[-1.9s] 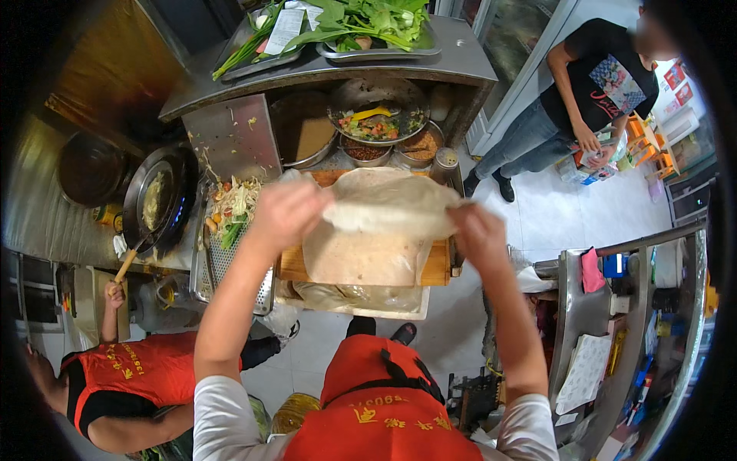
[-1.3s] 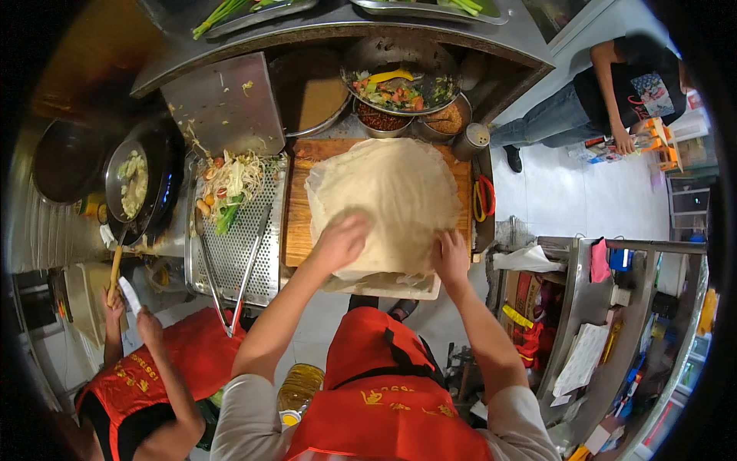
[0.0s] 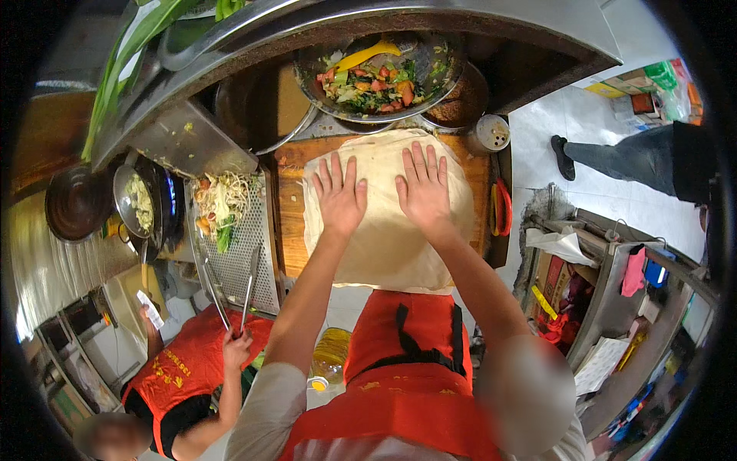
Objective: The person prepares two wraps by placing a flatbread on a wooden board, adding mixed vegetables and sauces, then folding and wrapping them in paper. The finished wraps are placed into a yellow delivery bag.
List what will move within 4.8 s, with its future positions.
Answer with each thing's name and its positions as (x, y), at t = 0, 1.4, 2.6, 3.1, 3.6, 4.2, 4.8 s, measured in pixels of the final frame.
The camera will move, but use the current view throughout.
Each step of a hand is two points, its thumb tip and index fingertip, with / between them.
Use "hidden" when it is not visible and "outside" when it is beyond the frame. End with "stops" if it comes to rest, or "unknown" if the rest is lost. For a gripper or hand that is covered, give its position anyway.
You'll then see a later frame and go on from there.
steel mixing bowl: (380, 76) (339, 221) (377, 204) stops
yellow basting brush: (368, 54) (350, 187) (331, 222) stops
metal chili spoon: hidden hidden (347, 83) (359, 110) (344, 104) (356, 115) (354, 110)
left hand: (368, 188)/(356, 163) (339, 196)/(340, 183) (342, 92)/(342, 88) (348, 110)/(349, 110) (336, 112)/(333, 108) (341, 120)/(341, 122) (339, 118)/(338, 118)
right hand: (401, 179)/(409, 153) (404, 245)/(400, 231) (412, 246)/(409, 244) stops

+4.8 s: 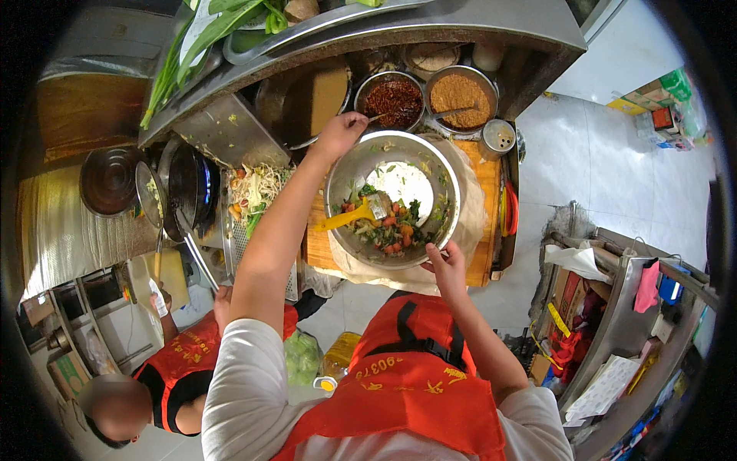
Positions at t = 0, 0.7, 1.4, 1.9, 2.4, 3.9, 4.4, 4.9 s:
steel mixing bowl: (391, 199) (400, 194) (402, 153) (403, 156) (391, 148) (402, 145) stops
yellow basting brush: (351, 216) (363, 209) (399, 183) (391, 183) (381, 170) (396, 170) (394, 200) (412, 187)
left hand: (367, 123)/(366, 123) (349, 201)/(345, 186) (387, 204)/(386, 190) (383, 205)/(380, 191) (369, 191)/(367, 178) (380, 191)/(382, 176) (378, 215)/(381, 200) (390, 195)/(403, 183)
right hand: (429, 244)/(428, 239) (435, 239)/(433, 231) (430, 213)/(430, 207) (427, 211)/(430, 205) (427, 201)/(428, 192) (432, 204)/(433, 196) stops

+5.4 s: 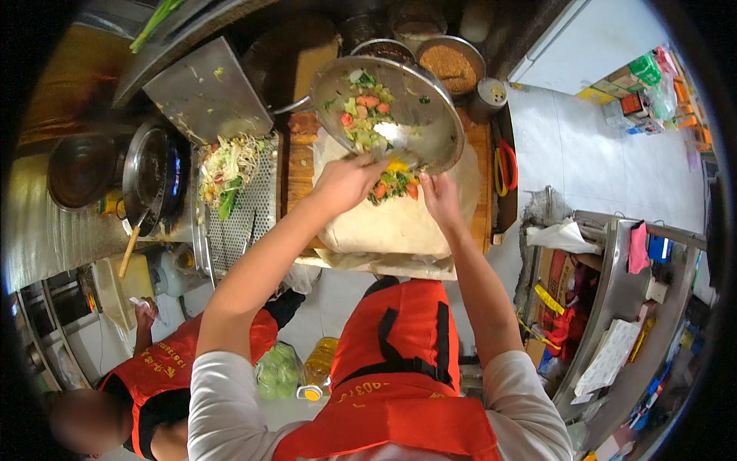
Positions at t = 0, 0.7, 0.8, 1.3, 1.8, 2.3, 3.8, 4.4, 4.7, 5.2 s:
steel mixing bowl: (387, 114) (388, 116) (385, 117) (385, 117) (388, 116) (392, 116) (413, 40) (409, 41) (403, 39) (420, 43)
yellow basting brush: (395, 166) (388, 146) (389, 130) (393, 139) (351, 175) (368, 184) (353, 201) (355, 221) (332, 196) (419, 44)
left hand: (377, 177)/(387, 162) (372, 162)/(374, 152) (374, 146)/(373, 139) (377, 156)/(380, 145) (347, 203)/(342, 188) (363, 204)/(358, 188) (344, 222)/(344, 209) (351, 244)/(347, 232) (331, 223)/(325, 208) (406, 67)/(410, 59)
right hand: (421, 177)/(423, 175) (423, 174)/(425, 167) (421, 175)/(421, 168) (421, 173)/(424, 167) (422, 175)/(424, 168) (427, 173)/(425, 168) (435, 73)/(432, 76) (436, 68)/(439, 70) (424, 62)/(435, 68) (467, 70)/(463, 73)

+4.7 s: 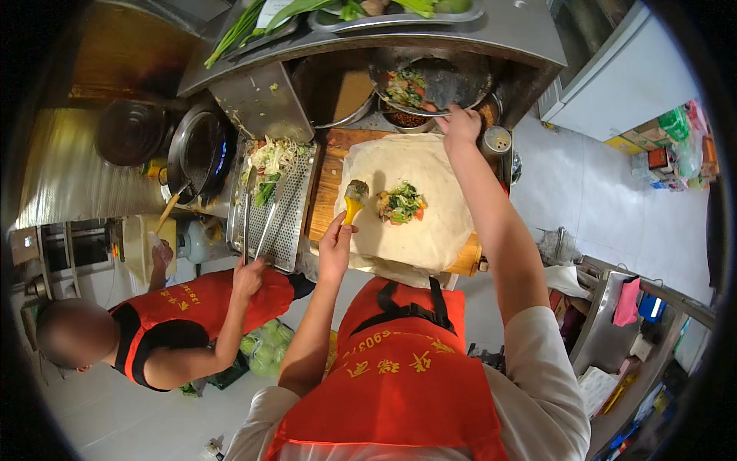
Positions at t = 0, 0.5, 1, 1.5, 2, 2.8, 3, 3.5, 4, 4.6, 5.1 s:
steel mixing bowl: (432, 81) (446, 86) (432, 85) stops
yellow basting brush: (354, 204) (443, 89) (451, 102) (451, 102) (451, 102) (451, 102) (457, 94) (338, 77) (360, 111) (389, 158) (402, 153)
metal chili spoon: hidden hidden (392, 103) (398, 115) (396, 120) hidden hidden hidden hidden hidden hidden
left hand: (348, 226)/(346, 213) (424, 112)/(431, 103) (398, 117)/(393, 116) (397, 117)/(399, 113) (380, 121)/(385, 122) (398, 125)/(392, 113) (454, 105)/(444, 97) (342, 95)/(340, 96) (355, 105)/(353, 106) (373, 165)/(377, 157) (392, 168)/(389, 168)
right hand: (448, 102)/(458, 108) (486, 113)/(483, 115) (476, 113)/(459, 113) (490, 129)/(473, 126) (516, 210)/(506, 203) (475, 258)/(481, 252) (464, 249)/(470, 242) (459, 210)/(461, 200) (466, 222)/(469, 213) (480, 250)/(482, 243) (468, 261)/(469, 255)

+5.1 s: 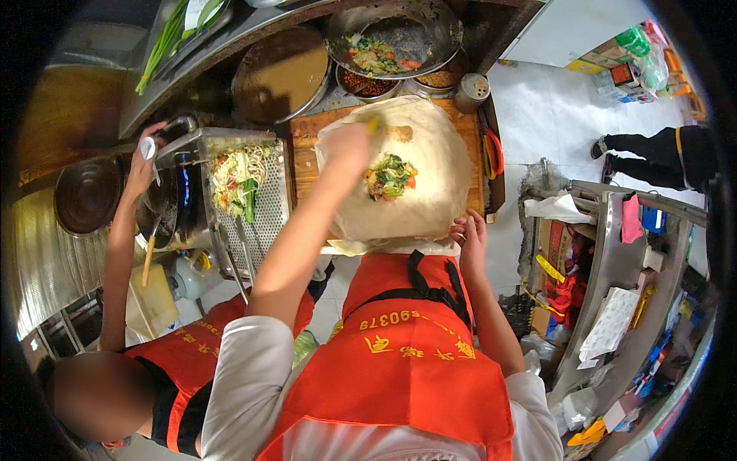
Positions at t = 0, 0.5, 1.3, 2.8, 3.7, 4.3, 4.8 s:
yellow basting brush: (373, 124) (443, 168) (344, 167) (390, 44) stops
metal chili spoon: hidden hidden hidden (360, 94) (360, 98) (350, 100) (364, 130)
left hand: (368, 142)/(364, 143) (421, 189)/(424, 186) (332, 178)/(333, 171) (349, 97)/(354, 102) (350, 98)/(353, 104) (337, 104)/(340, 109) (334, 146)/(334, 148)
right hand: (470, 217)/(469, 210) (478, 213)/(473, 207) (476, 207)/(470, 204) (487, 224)/(480, 220) (491, 224)/(484, 220) (486, 216)/(480, 215) (488, 219)/(482, 216)

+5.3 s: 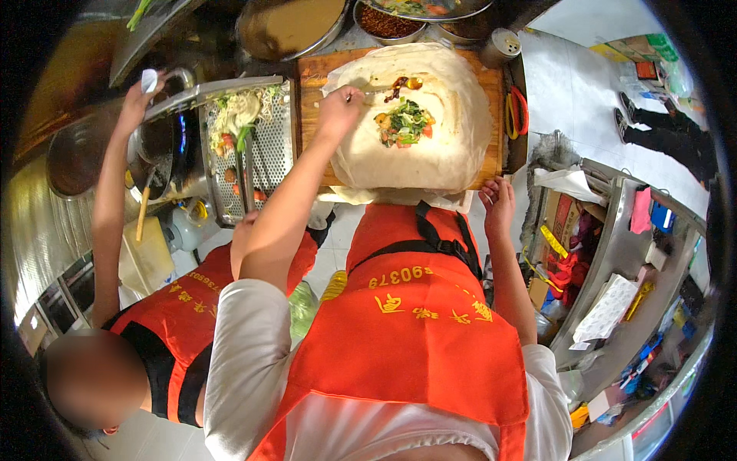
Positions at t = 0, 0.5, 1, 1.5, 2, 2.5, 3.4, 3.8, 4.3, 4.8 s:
round flatbread: (409, 122) (409, 122) (409, 122) (409, 122) (409, 122) (409, 122) (411, 124) (407, 126) (409, 101) (402, 98)
metal chili spoon: (382, 89) (415, 98) (408, 101) (393, 88) (390, 110) (357, 29) hidden hidden hidden hidden
left hand: (356, 97)/(355, 97) (386, 107)/(386, 108) (378, 109)/(375, 107) (365, 99)/(365, 97) (356, 123)/(355, 122) (321, 64)/(327, 63) (382, 197)/(385, 198) (381, 182)/(391, 176) (372, 71)/(379, 79) (414, 101)/(407, 82)
right hand: (503, 180)/(495, 178) (500, 177)/(495, 177) (501, 177)/(494, 178) (501, 176)/(494, 176) (496, 175)/(491, 176) (479, 174)/(475, 173) (442, 192)/(444, 194) (443, 192)/(444, 191) (455, 73)/(446, 76) (415, 96)/(411, 74)

